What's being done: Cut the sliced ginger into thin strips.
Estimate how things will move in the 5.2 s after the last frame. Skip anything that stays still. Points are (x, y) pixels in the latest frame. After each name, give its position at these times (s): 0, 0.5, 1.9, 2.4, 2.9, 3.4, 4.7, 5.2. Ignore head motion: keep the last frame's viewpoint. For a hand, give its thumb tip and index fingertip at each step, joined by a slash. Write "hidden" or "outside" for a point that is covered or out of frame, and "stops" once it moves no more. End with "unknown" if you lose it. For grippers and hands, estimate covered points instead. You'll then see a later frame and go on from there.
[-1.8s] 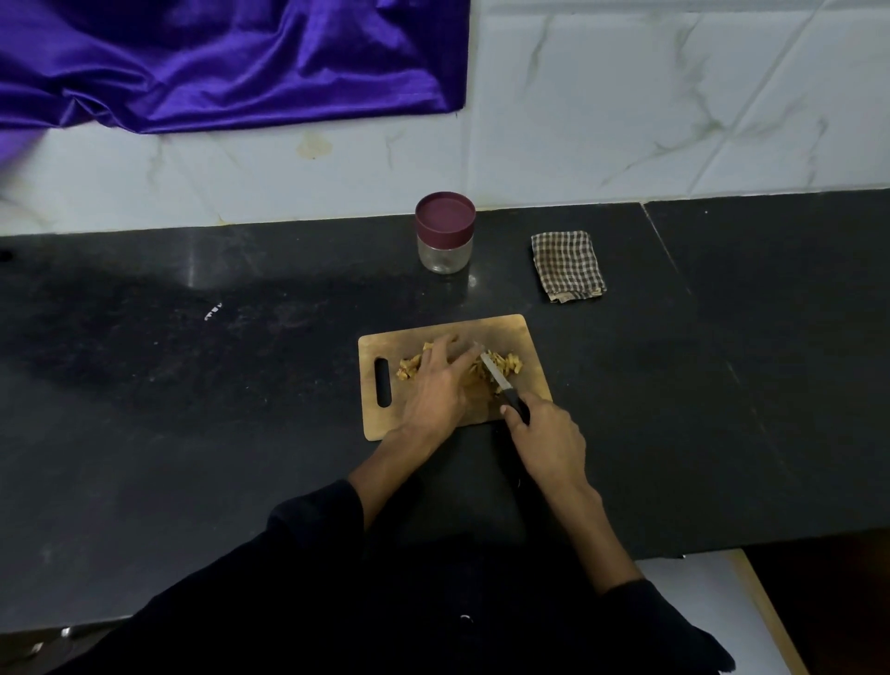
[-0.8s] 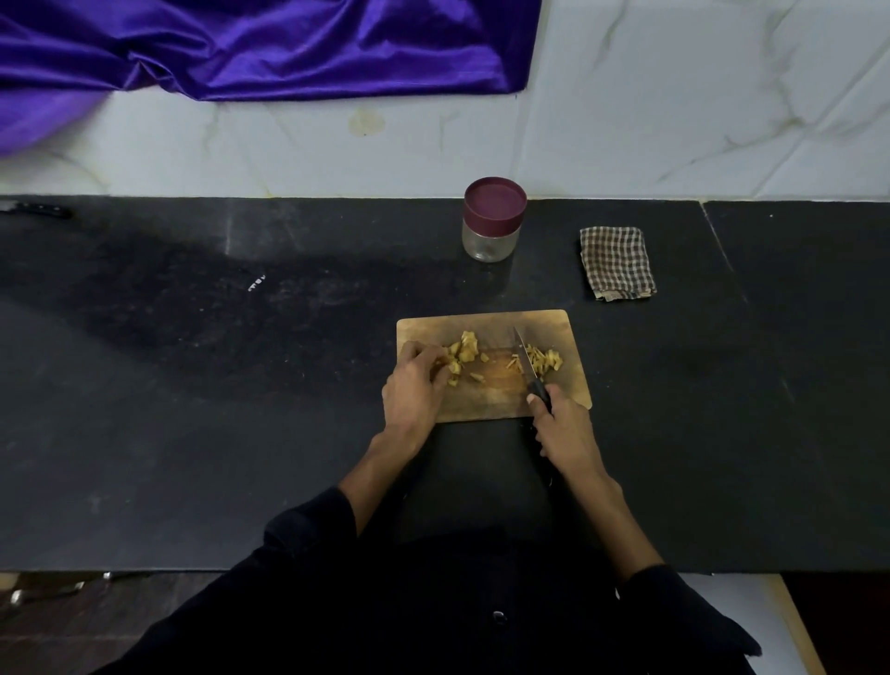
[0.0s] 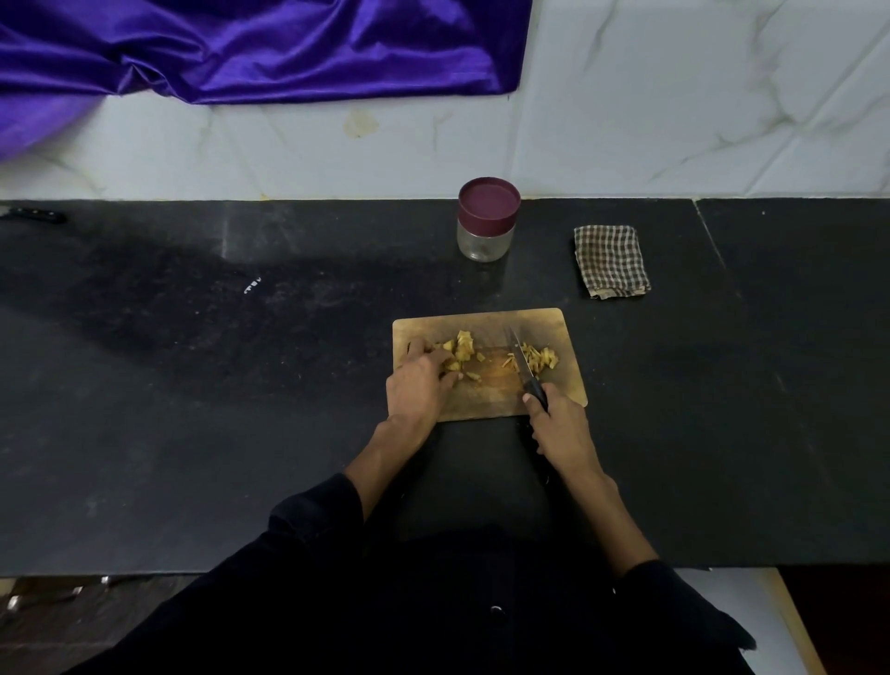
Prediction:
black-handled knife: (528, 374) (529, 376) (528, 375) (528, 375) (529, 375) (519, 384) (525, 388) (513, 384)
left hand: (457, 373)/(450, 361) (448, 350)/(448, 349) (486, 359)/(488, 354) (488, 356)/(491, 348) (488, 359)/(491, 350) (491, 369)/(496, 358) stops
right hand: (527, 394)/(524, 399) (528, 393)/(525, 399) (526, 396)/(524, 398) (524, 396)/(524, 397) (525, 397)/(525, 399) (514, 405)/(516, 407) (521, 407)/(527, 420) (510, 401)/(516, 414)

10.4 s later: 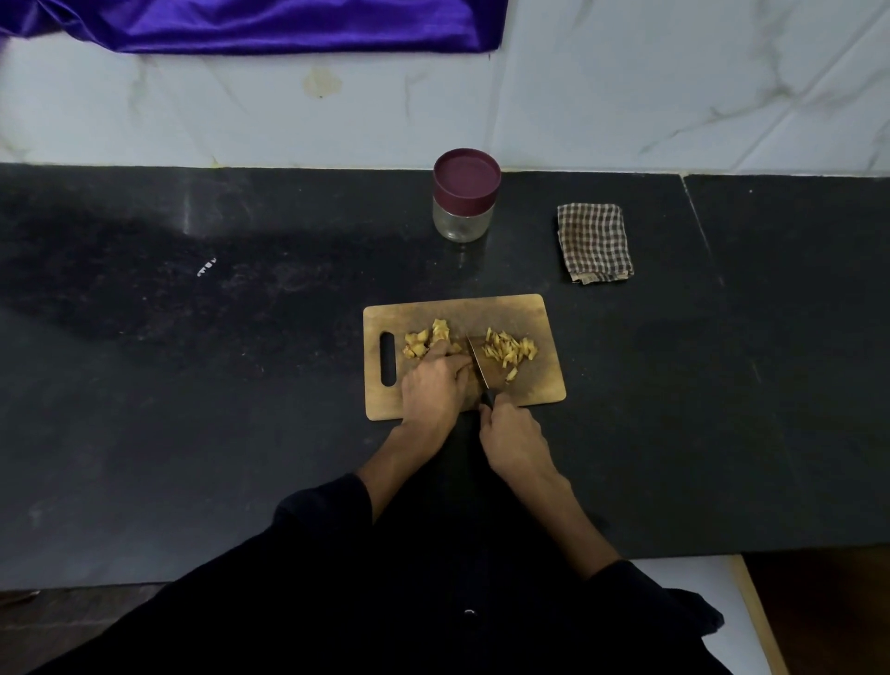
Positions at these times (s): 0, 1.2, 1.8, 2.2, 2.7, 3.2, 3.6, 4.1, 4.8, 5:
black-handled knife: (484, 383) (497, 399) (514, 381) (507, 377) (493, 372) stops
ginger slice: hidden hidden hidden hidden hidden hidden (444, 356) (463, 356) stops
left hand: (462, 366)/(467, 361) (426, 360)/(436, 344) (446, 374)/(452, 360) (439, 376)/(450, 367) (412, 352)/(415, 335) (419, 354)/(416, 341) (442, 350)/(452, 341) (457, 346)/(460, 335) (452, 367)/(444, 362) (452, 367)/(441, 358)
right hand: (482, 403)/(489, 412) (497, 417)/(505, 427) (508, 397)/(512, 407) (503, 398)/(509, 408) (491, 390)/(496, 399) stops

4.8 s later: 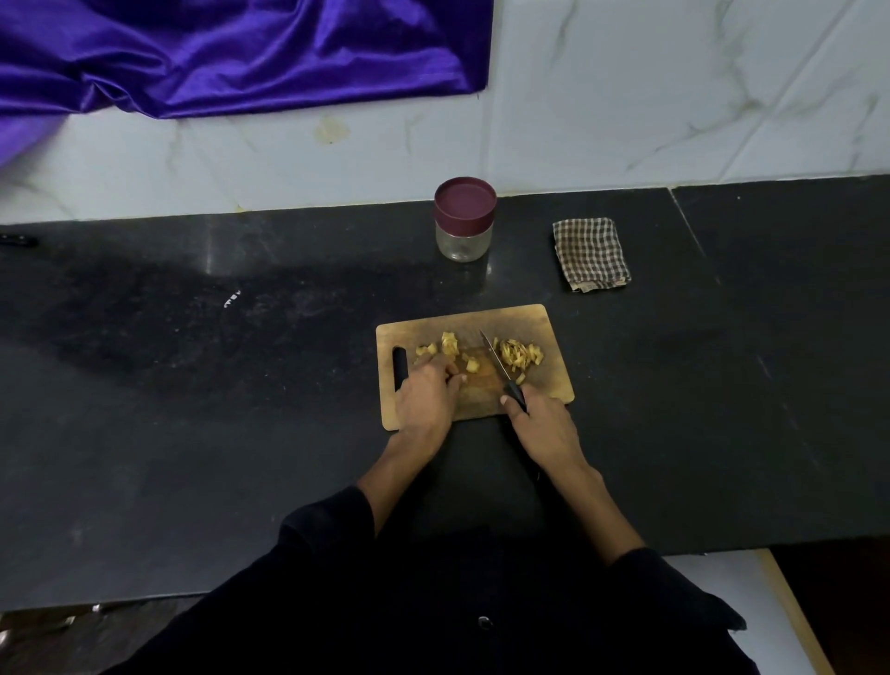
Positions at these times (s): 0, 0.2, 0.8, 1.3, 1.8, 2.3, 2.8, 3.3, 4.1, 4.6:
black-handled knife: (508, 377) (507, 378) (507, 376) (507, 377) (508, 378) (500, 382) (496, 384) (497, 382) (489, 390) (508, 387)
left hand: (462, 376)/(454, 371) (462, 376)/(451, 368) (467, 356)/(468, 364) (469, 350)/(477, 345) (471, 373)/(475, 358) (469, 372)/(473, 356) (471, 376)/(473, 356) (465, 378)/(474, 362) (464, 393)/(473, 366) (458, 387)/(474, 360)
right hand: (502, 396)/(507, 403) (503, 396)/(507, 403) (504, 396)/(509, 402) (503, 396)/(509, 404) (503, 396)/(509, 406) (495, 398)/(500, 407) (491, 401)/(498, 406) (490, 398)/(498, 405) (485, 409)/(493, 412) (503, 403)/(508, 416)

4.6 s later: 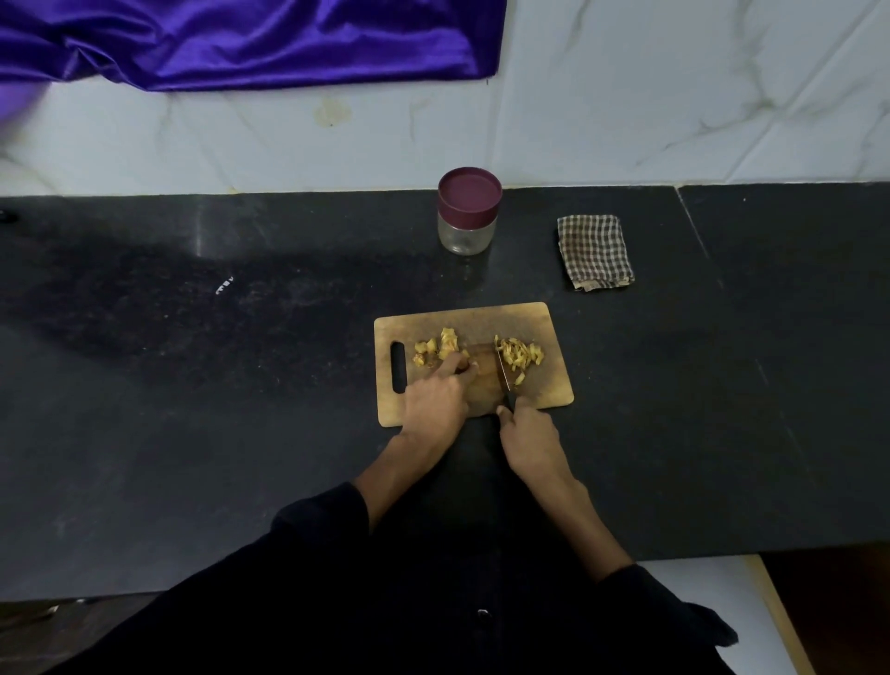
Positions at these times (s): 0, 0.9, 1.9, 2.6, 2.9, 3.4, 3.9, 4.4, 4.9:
black-handled knife: (508, 387) (486, 391) (489, 389) (482, 392) (485, 396) (491, 394) (511, 387) stops
left hand: (457, 385)/(474, 358) (466, 394)/(468, 365) (451, 388)/(466, 357) (454, 390)/(466, 365) (458, 393)/(465, 362) (444, 392)/(459, 359) (444, 392)/(458, 357) (445, 388)/(459, 355) (479, 380)/(498, 339)
right hand: (502, 403)/(507, 416) (484, 411)/(492, 417) (479, 405)/(482, 420) (479, 415)/(484, 424) (477, 414)/(481, 423) (480, 414)/(482, 428) (504, 406)/(507, 419) (510, 399)/(512, 410) (512, 401)/(521, 393)

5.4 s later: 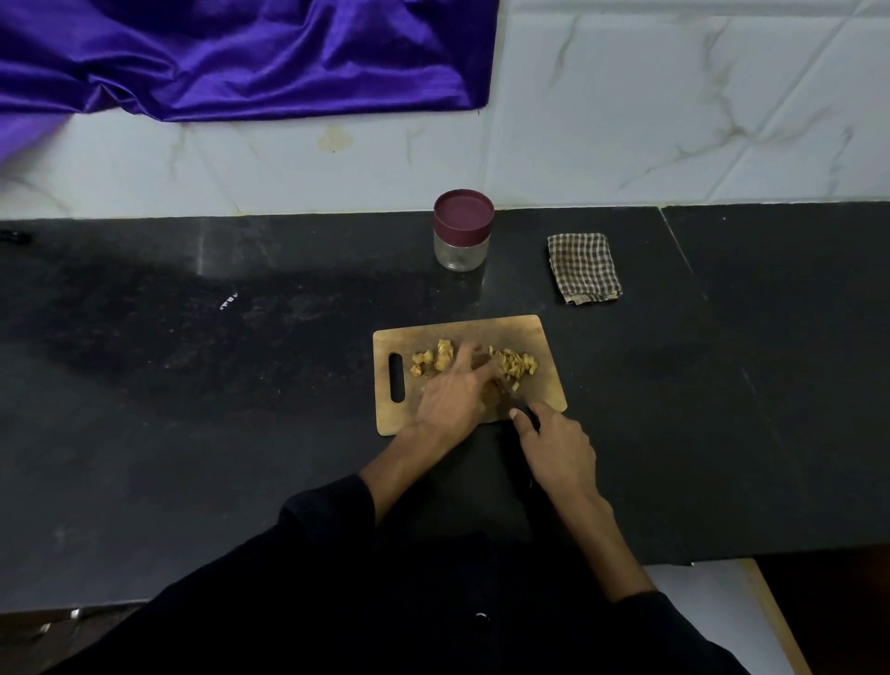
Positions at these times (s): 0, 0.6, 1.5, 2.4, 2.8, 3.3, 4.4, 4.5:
black-handled knife: (513, 398) (496, 372) (498, 373) (497, 371) (501, 379) (489, 392) stops
left hand: (481, 392)/(498, 349) (422, 360)/(427, 341) (455, 366)/(459, 357) (465, 383)/(471, 372) (467, 385)/(466, 365) (467, 379)/(467, 364) (467, 381)/(466, 375) (467, 381)/(466, 375)
right hand: (515, 407)/(521, 412) (497, 382)/(495, 393) (498, 381)/(496, 391) (498, 381)/(496, 391) (502, 395)/(499, 405) (485, 407)/(489, 412) stops

